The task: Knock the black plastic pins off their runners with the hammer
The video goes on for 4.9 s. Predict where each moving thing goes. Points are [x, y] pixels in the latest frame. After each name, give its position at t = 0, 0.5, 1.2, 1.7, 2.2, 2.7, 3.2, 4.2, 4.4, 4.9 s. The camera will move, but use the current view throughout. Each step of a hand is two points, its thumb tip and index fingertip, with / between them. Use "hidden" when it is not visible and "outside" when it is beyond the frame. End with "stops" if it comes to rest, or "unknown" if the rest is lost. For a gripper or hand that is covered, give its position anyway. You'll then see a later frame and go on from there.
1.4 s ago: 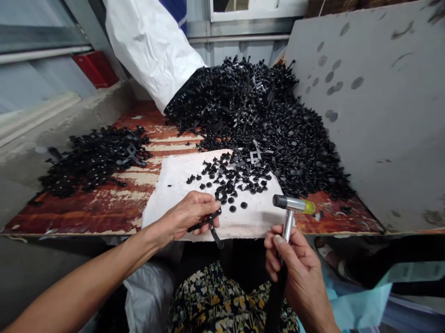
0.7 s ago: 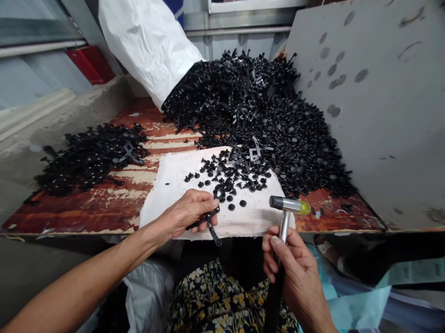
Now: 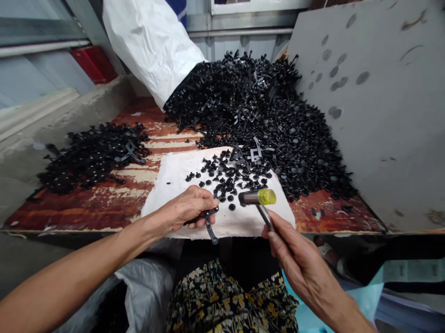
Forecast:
hammer with yellow and black tips: [265, 215] [236, 193] [241, 194] [239, 212] [248, 203] [278, 200] [277, 204] [276, 205] [261, 208] [258, 210]
black plastic lattice runner with pins: [207, 217] [205, 215] [203, 216] [219, 246] [221, 234] [218, 209] stops
left hand: [225, 203]/[212, 211] [223, 204]/[212, 210] [225, 204]/[210, 211] [232, 247]/[219, 258] [236, 225]/[223, 221] [223, 200]/[214, 200] [223, 200]/[215, 201] [224, 201]/[218, 203] [224, 202]/[218, 205] [230, 200]/[217, 201]
right hand: [270, 233]/[260, 207] [258, 217]/[234, 192] [259, 220]/[238, 192] [236, 226]/[247, 237] [236, 217]/[240, 222] [268, 215]/[264, 213] [268, 217]/[263, 215] [285, 231]/[275, 196] [278, 231]/[262, 200] [274, 232]/[254, 205]

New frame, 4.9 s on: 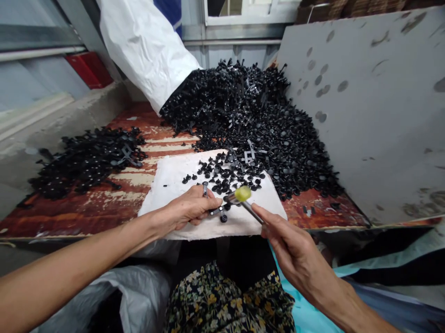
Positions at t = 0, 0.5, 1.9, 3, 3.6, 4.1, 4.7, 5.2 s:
hammer with yellow and black tips: [251, 209] [270, 205] [265, 206] [252, 190] [246, 191] [257, 199] [272, 210] [266, 216]
black plastic lattice runner with pins: [215, 209] [219, 221] [216, 218] [213, 217] [213, 218] [217, 229] [234, 230] [238, 226]
left hand: [224, 201]/[212, 202] [229, 202]/[215, 214] [224, 203]/[213, 213] [223, 202]/[210, 210] [223, 203]/[211, 212] [224, 216]/[209, 222] [224, 212]/[219, 213] [237, 215]/[228, 233]
right hand: [266, 229]/[247, 204] [275, 220]/[267, 201] [273, 222]/[263, 202] [264, 211]/[246, 186] [262, 212]/[244, 187] unknown

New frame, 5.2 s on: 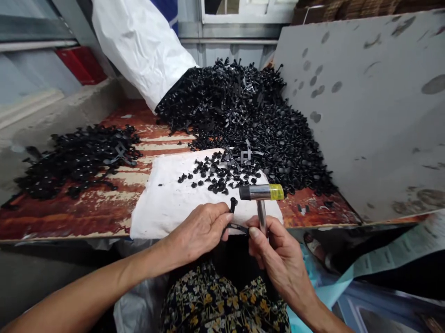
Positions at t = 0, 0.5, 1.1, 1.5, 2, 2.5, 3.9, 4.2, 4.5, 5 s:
hammer with yellow and black tips: [262, 215] [276, 209] [275, 208] [265, 204] [268, 192] [266, 195] hidden hidden [278, 190] [243, 204]
black plastic lattice runner with pins: [234, 225] [226, 215] [227, 215] [227, 214] [225, 214] [224, 214] hidden hidden hidden hidden
black plastic lattice runner with pins: hidden hidden hidden hidden hidden hidden [232, 157] [224, 150] [243, 190] [229, 220]
left hand: [233, 213]/[224, 232] [236, 206]/[223, 221] [237, 205]/[223, 222] [232, 206]/[220, 219] [230, 209]/[218, 219] [228, 211]/[218, 221] [228, 158]/[230, 159] [221, 147]/[219, 147] [239, 183]/[230, 186] [214, 222]/[225, 215]
right hand: [253, 226]/[249, 230] [268, 221]/[265, 226] [269, 220]/[265, 225] [275, 220]/[264, 196] [280, 214]/[261, 185] [278, 216]/[262, 189] unknown

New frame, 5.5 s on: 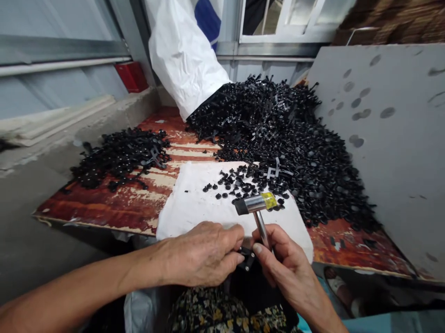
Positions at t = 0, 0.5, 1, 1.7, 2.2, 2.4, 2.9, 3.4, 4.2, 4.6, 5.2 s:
hammer with yellow and black tips: [261, 227] [246, 211] [259, 211] [258, 211] [253, 210] [247, 205] [231, 189] [228, 191] [244, 188] stops
black plastic lattice runner with pins: [245, 256] [224, 233] [205, 206] [204, 206] [202, 205] [201, 205] [201, 203] [200, 204] [212, 214] [221, 211] [221, 206]
left hand: [239, 256]/[235, 253] [227, 225]/[223, 236] [214, 194]/[208, 202] [214, 194]/[207, 201] [211, 194]/[206, 201] [210, 194]/[204, 201] [209, 193]/[204, 201] [209, 194]/[203, 202] [219, 207]/[213, 216] [220, 200]/[212, 195] [225, 202]/[216, 200]
right hand: [253, 241]/[252, 243] [238, 222]/[236, 225] [248, 218]/[249, 219] [248, 220]/[249, 221] [249, 220]/[244, 216] [251, 220]/[245, 199] [250, 211]/[232, 187] [252, 214]/[232, 188] [238, 203]/[233, 195] [236, 202]/[237, 202] [240, 202]/[241, 205]

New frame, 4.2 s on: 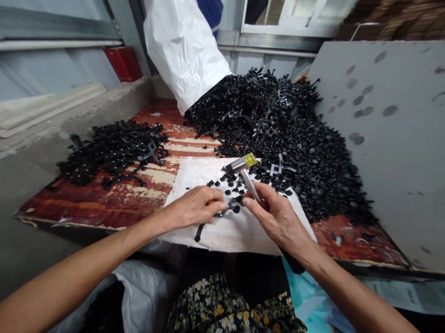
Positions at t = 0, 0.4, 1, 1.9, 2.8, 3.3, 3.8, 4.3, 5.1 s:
hammer with yellow and black tips: [250, 185] [250, 186] [252, 187] [270, 194] [254, 192] [258, 184] [251, 183] [250, 189] [256, 199]
black plastic lattice runner with pins: [217, 212] [227, 209] [227, 203] [215, 191] [216, 189] [217, 190] [216, 191] [214, 190] [199, 201]
left hand: [225, 204]/[218, 213] [226, 198]/[216, 192] [231, 200]/[221, 198] [221, 187]/[214, 187] [220, 186]/[214, 183] [220, 189]/[215, 187] [220, 189]/[214, 189] [219, 186]/[213, 185] [199, 193]/[199, 196]
right hand: [245, 200]/[239, 192] [243, 199]/[244, 200] [248, 199]/[247, 202] [263, 206]/[261, 205] [266, 208]/[253, 188] [268, 204]/[254, 181] [268, 208]/[250, 184] [266, 210]/[249, 188] [264, 214]/[254, 196]

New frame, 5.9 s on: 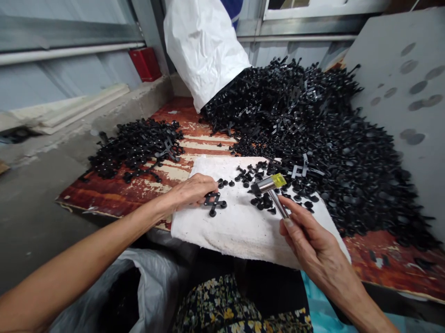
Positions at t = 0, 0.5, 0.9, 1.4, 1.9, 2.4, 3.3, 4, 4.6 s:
hammer with yellow and black tips: [277, 203] [278, 202] [279, 202] [278, 202] [278, 202] [253, 191] [232, 183] [254, 179] [255, 195]
black plastic lattice runner with pins: [213, 200] [214, 199] [214, 199] [214, 199] [211, 197] [208, 199] [207, 200] [208, 199] [222, 230]
left hand: [219, 188]/[216, 196] [218, 188]/[218, 195] [218, 186]/[217, 195] [218, 186]/[215, 195] [215, 186]/[208, 195] [212, 188]/[205, 195] [212, 192]/[204, 197] [221, 192]/[205, 199] [242, 218]/[222, 228]
right hand: [284, 220]/[276, 199] [284, 221]/[276, 199] [285, 220]/[276, 198] [284, 220]/[277, 198] [284, 220]/[276, 199] [266, 211]/[249, 188] [251, 201]/[232, 179] [255, 191]/[246, 186] [248, 211]/[250, 212]

